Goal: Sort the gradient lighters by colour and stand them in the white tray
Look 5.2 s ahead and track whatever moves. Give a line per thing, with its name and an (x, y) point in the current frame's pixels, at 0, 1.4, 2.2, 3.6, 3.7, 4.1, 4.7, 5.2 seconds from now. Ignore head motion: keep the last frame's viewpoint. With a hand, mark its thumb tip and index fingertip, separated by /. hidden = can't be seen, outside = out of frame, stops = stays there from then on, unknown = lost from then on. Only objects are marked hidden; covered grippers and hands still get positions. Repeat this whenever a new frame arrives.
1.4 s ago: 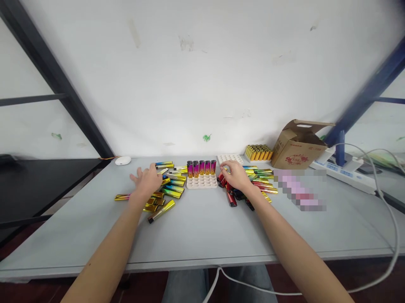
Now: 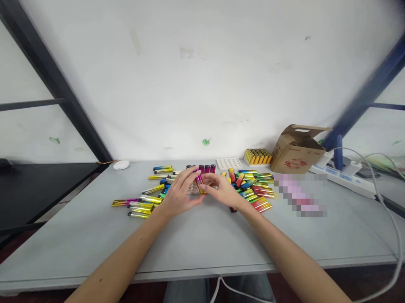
purple-gold gradient lighter: (200, 183) (187, 178) (191, 182) (194, 190) (195, 190) (203, 175) (205, 178) (204, 178)
left hand: (202, 194)/(201, 173) (186, 178)/(192, 174) (193, 174)/(197, 183) (187, 170)/(202, 191) (189, 171)/(203, 192) (184, 168)/(191, 176) (186, 176)/(188, 178) (190, 179)/(192, 179)
right hand: (200, 186)/(197, 181) (215, 167)/(211, 162) (239, 156)/(219, 160) (204, 180)/(201, 176) (200, 186)/(198, 180) (206, 173)/(208, 168) (205, 177)/(204, 172) (203, 177)/(201, 173)

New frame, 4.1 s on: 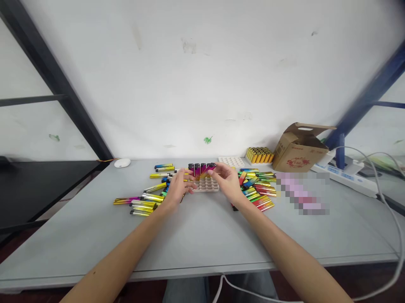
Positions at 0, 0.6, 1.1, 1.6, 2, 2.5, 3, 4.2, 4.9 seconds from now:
purple-gold gradient lighter: (123, 201) (123, 201) (123, 201) (123, 201) (123, 201) (123, 201) (123, 201) (166, 171) (200, 177)
left hand: (187, 167)/(193, 174) (189, 175)/(191, 176) (192, 178)/(194, 178) (195, 179)/(198, 170) (203, 185)/(204, 170) (201, 185)/(201, 172) (186, 175)/(187, 168) (174, 169)/(169, 164) (199, 169)/(201, 177)
right hand: (210, 172)/(211, 167) (207, 175)/(207, 170) (206, 176)/(203, 171) (208, 174)/(207, 170) (208, 177)/(204, 177) (229, 166)/(226, 163) (222, 174)/(223, 170) (222, 173)/(220, 168) (201, 187)/(201, 191)

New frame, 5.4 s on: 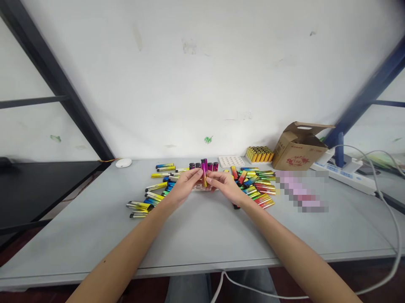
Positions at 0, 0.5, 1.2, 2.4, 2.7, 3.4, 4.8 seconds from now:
purple-gold gradient lighter: (204, 173) (197, 172) (201, 179) (199, 183) (200, 182) (203, 181) (213, 180)
left hand: (204, 171)/(210, 175) (203, 172)/(198, 173) (205, 173)/(207, 176) (201, 175)/(202, 181) (201, 175)/(202, 181) (204, 173)/(211, 179) (214, 182)/(221, 187)
right hand: (207, 179)/(204, 184) (228, 159)/(224, 164) (225, 160)/(220, 162) (229, 157)/(220, 165) (229, 158)/(220, 165) (230, 156)/(222, 164) (216, 173)/(208, 171)

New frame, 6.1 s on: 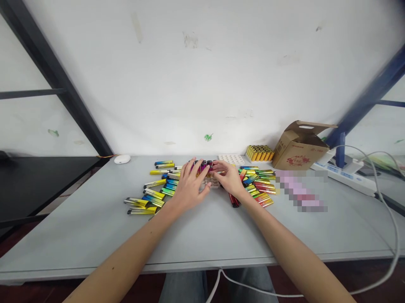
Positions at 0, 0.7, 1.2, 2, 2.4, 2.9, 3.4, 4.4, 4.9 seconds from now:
left hand: (208, 183)/(210, 167) (205, 181)/(204, 164) (198, 178)/(190, 158) (202, 187)/(192, 169) (202, 187)/(191, 170) (201, 185)/(189, 170) (196, 181)/(185, 169) (173, 168)/(174, 169) (176, 168)/(176, 169)
right hand: (212, 172)/(211, 164) (221, 170)/(219, 164) (215, 181)/(216, 173) (240, 166)/(233, 163) (239, 161)/(231, 159) (248, 165)/(241, 165) (246, 177)/(235, 173) (242, 174)/(234, 173) (244, 177)/(235, 176)

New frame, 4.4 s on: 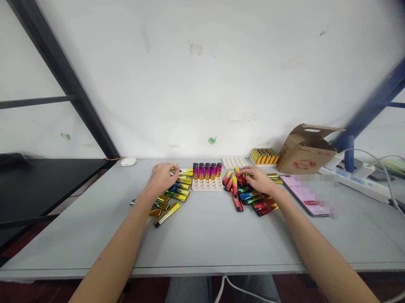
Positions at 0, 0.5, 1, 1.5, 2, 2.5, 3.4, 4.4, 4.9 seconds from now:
blue-gold gradient lighter: hidden hidden hidden hidden (253, 181) (248, 167) (235, 167) (230, 166) (228, 167)
left hand: (178, 171)/(179, 172) (181, 170)/(181, 172) (182, 172)/(182, 174) (185, 174)/(185, 175) (184, 174)/(184, 176) (189, 175)/(189, 177) stops
right hand: (247, 177)/(238, 177) (249, 180)/(240, 179) (248, 180)/(238, 179) (251, 173)/(244, 169) (255, 187)/(248, 184) (244, 172)/(242, 165) (234, 158)/(234, 166) (231, 159)/(227, 162) (227, 161)/(222, 163)

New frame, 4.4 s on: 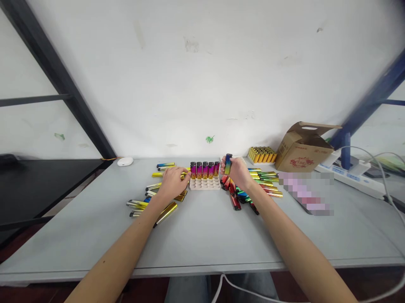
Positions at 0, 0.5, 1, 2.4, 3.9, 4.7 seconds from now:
blue-gold gradient lighter: (228, 165) (226, 166) (223, 168) (217, 171) stops
blue-gold gradient lighter: hidden hidden hidden hidden (250, 170) (237, 161)
left hand: (189, 173)/(188, 175) (190, 174)/(189, 175) (191, 173)/(190, 175) (193, 177)/(189, 173) (192, 175)/(187, 165) (192, 174)/(190, 169)
right hand: (229, 158)/(225, 161) (224, 160)/(220, 162) (222, 164)/(224, 160) (239, 162)/(233, 161) (247, 170)/(246, 169) (233, 160)/(231, 159)

